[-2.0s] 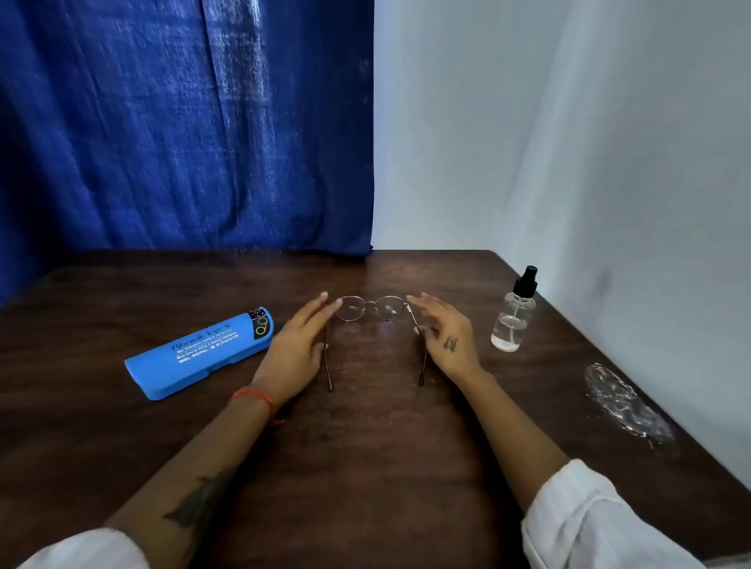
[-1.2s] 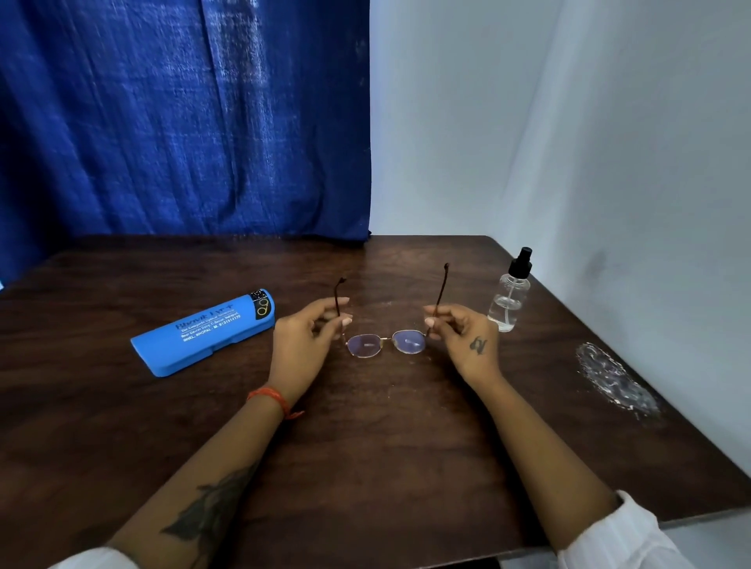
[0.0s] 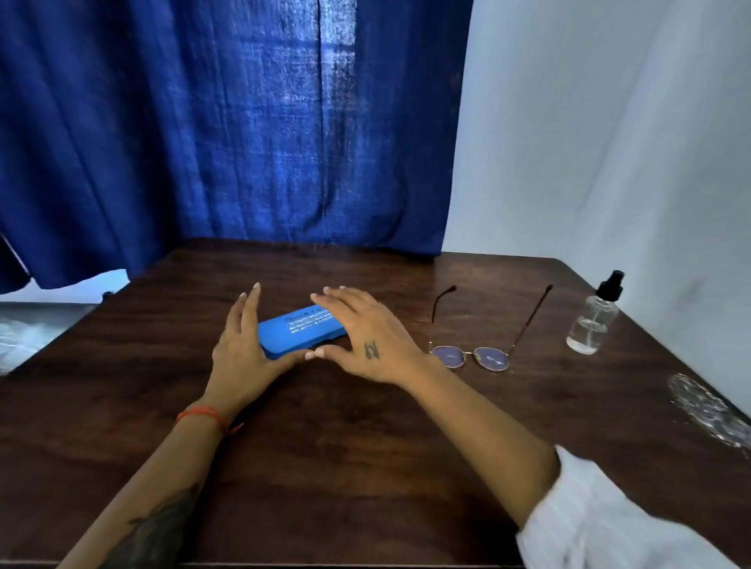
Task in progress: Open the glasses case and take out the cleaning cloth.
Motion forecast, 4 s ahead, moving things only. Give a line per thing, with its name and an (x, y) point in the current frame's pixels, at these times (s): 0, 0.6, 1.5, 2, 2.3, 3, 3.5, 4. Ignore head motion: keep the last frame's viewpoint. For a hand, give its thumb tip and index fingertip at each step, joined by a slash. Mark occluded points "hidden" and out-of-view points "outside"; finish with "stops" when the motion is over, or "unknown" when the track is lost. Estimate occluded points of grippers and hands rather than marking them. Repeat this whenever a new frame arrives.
blue glasses case: (302, 330) (303, 335) (325, 353) (321, 349) stops
yellow cleaning cloth: hidden hidden (315, 365) (315, 365) (309, 361) (403, 375) (427, 430) (428, 422)
left hand: (314, 351)/(259, 284) (307, 353)/(272, 304) (310, 402)/(272, 300) (311, 389)/(270, 296) (310, 387)/(268, 296) (303, 384)/(274, 300) (426, 430)/(430, 402) (419, 414)/(417, 395)
right hand: (314, 349)/(315, 291) (317, 344)/(320, 309) (319, 314)/(326, 312) (352, 348)/(336, 342) (349, 346)/(338, 343) (409, 363)/(401, 357) (435, 407)/(436, 384) (438, 384)/(441, 366)

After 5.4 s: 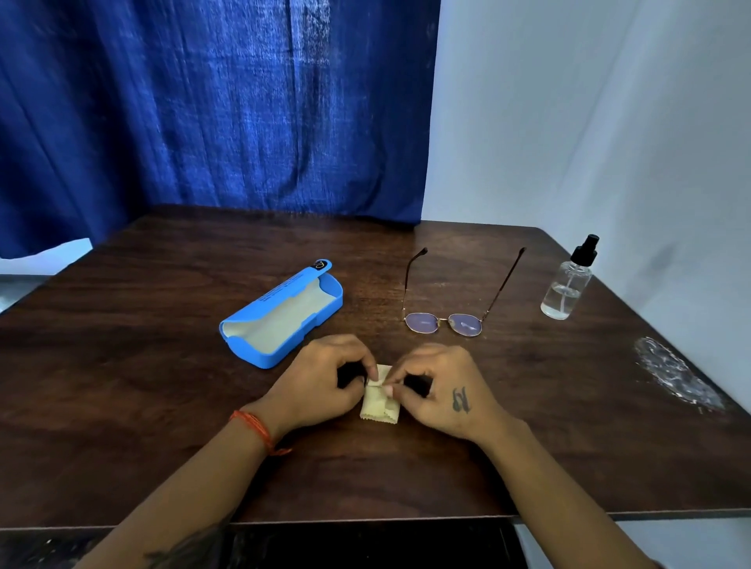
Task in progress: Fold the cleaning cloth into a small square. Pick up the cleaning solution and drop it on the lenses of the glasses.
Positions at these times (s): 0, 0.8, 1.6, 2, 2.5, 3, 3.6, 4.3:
thin metal-framed glasses: (444, 320) (444, 320) (444, 320) (444, 320) (444, 320) (444, 320) (444, 320) (447, 297)
yellow cleaning cloth: (380, 395) (390, 383) (392, 390) stops
clear spray bottle with black nozzle: (568, 282) (568, 282) (568, 282) (568, 282) (572, 281) (600, 304) (528, 357) (497, 308)
left hand: (364, 376)/(377, 375) (371, 379)/(384, 369) (401, 403)/(415, 340) (572, 398)/(579, 335) (558, 372)/(556, 326) (555, 363)/(553, 320) (410, 324)/(411, 299) (411, 296)/(416, 290)
right hand: (388, 385)/(383, 385) (409, 377)/(397, 370) (429, 428)/(413, 388) (582, 357)/(578, 311) (546, 286)/(587, 260) (577, 300)/(596, 297) (509, 344)/(490, 319) (468, 300)/(499, 236)

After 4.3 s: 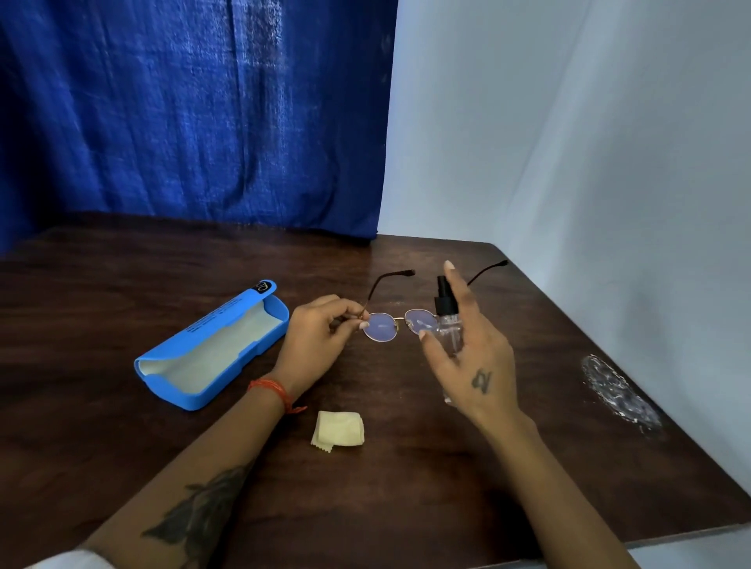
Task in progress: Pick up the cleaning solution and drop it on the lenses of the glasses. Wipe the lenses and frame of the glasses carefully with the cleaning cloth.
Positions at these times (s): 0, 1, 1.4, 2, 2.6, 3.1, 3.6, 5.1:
thin metal-framed glasses: (400, 320) (404, 314) (403, 313) (396, 309) (392, 312) (392, 317) (382, 322) (404, 304)
yellow cleaning cloth: (339, 429) (339, 429) (339, 429) (339, 429) (339, 429) (334, 435) (389, 309) (377, 320)
clear spray bottle with black nozzle: (449, 336) (448, 341) (469, 340) (515, 318) (513, 324) stops
right hand: (420, 327)/(451, 261) (433, 339)/(454, 280) (448, 331)/(478, 280) (493, 310)/(539, 275) (459, 324)/(520, 282) (339, 435)/(321, 406) (393, 310)/(393, 294) (380, 327)/(379, 308)

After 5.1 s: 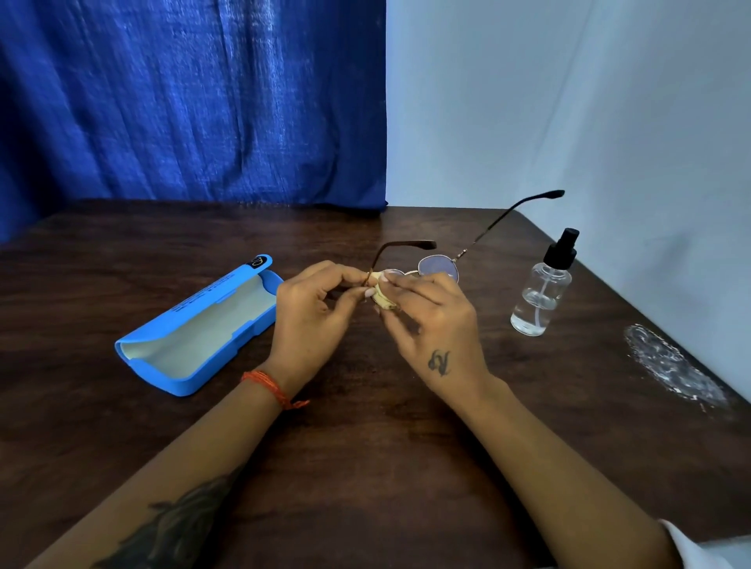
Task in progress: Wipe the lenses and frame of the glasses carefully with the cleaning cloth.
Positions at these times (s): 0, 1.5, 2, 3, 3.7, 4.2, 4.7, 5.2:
thin metal-framed glasses: (413, 272) (403, 285) (408, 281) (410, 274) (399, 283) (392, 275) (392, 291) (389, 294)
yellow cleaning cloth: (383, 291) (389, 294) (386, 291) (392, 284) (383, 294) (470, 275) (450, 287) (446, 291)
left hand: (367, 284)/(372, 276) (369, 283)/(377, 272) (371, 285)/(379, 273) (365, 278)/(372, 271) (360, 273)/(363, 263) (339, 261)/(343, 254) (334, 279)/(364, 257) (392, 299)/(397, 283)
right hand: (387, 299)/(384, 278) (376, 299)/(393, 286) (376, 298)/(387, 288) (392, 303)/(399, 282) (393, 305)/(389, 291) (464, 260)/(483, 238) (453, 260)/(443, 285) (449, 264)/(440, 291)

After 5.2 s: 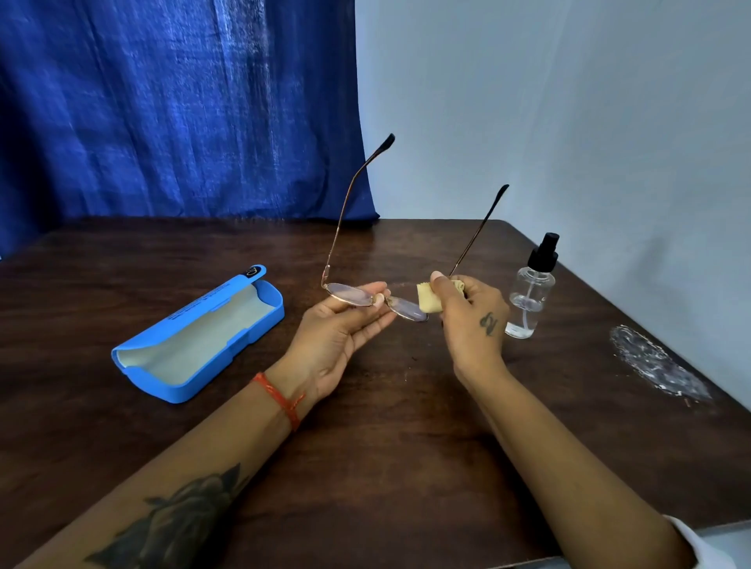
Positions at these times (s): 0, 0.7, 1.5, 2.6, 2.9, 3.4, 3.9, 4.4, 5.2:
thin metal-framed glasses: (380, 299) (355, 285) (351, 285) (351, 283) (351, 282) (350, 282) (351, 283) (356, 286) (345, 280)
yellow cleaning cloth: (435, 296) (417, 283) (372, 291) (372, 290) (389, 294) (384, 302) (377, 297) (375, 287) (385, 295)
left hand: (382, 303)/(387, 288) (356, 285)/(359, 276) (356, 284)/(359, 276) (354, 280)/(355, 271) (348, 281)/(349, 272) (350, 281)/(355, 273) (353, 280)/(356, 272) (358, 283)/(360, 274) (349, 280)/(352, 274)
right hand: (437, 268)/(429, 295) (407, 277)/(424, 278) (399, 306)/(371, 283) (394, 307)/(371, 283) (407, 306)/(386, 289) (400, 307)/(380, 297) (399, 311)/(372, 297) (395, 305)/(372, 282) (400, 306)/(390, 297)

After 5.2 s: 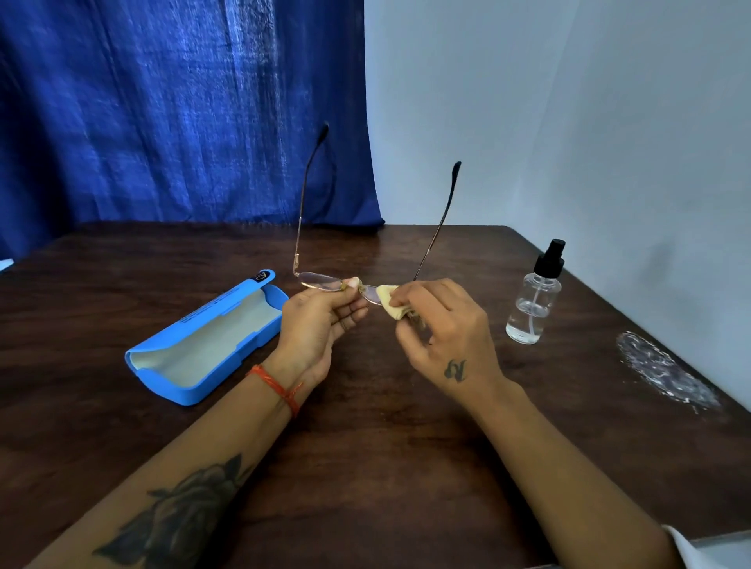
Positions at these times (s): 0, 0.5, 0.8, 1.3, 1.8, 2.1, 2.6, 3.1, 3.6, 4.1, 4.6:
thin metal-framed glasses: (353, 285) (369, 272) (368, 276) (369, 275) (366, 274) (364, 275) (367, 277) (361, 271) (369, 277) (384, 298) (390, 305)
yellow cleaning cloth: (393, 300) (431, 292) (390, 294) (402, 288) (405, 296) (384, 286) (391, 281) (403, 295) (410, 292) (377, 255) (392, 256)
left hand: (357, 285)/(360, 279) (371, 274)/(373, 282) (374, 277)/(374, 287) (372, 275)/(374, 281) (369, 275)/(372, 282) (369, 275)/(370, 283) (371, 278)/(372, 286) (364, 272)/(367, 279) (370, 277)/(369, 285) (386, 294)/(392, 300) (394, 305)/(396, 308)
right hand: (408, 311)/(398, 302) (434, 279)/(439, 261) (403, 309)/(386, 292) (414, 294)/(408, 276) (424, 308)/(402, 294) (393, 307)/(373, 291) (401, 297)/(380, 283) (431, 311)/(401, 302) (434, 310)/(406, 297) (396, 279)/(367, 257) (414, 282)/(388, 250)

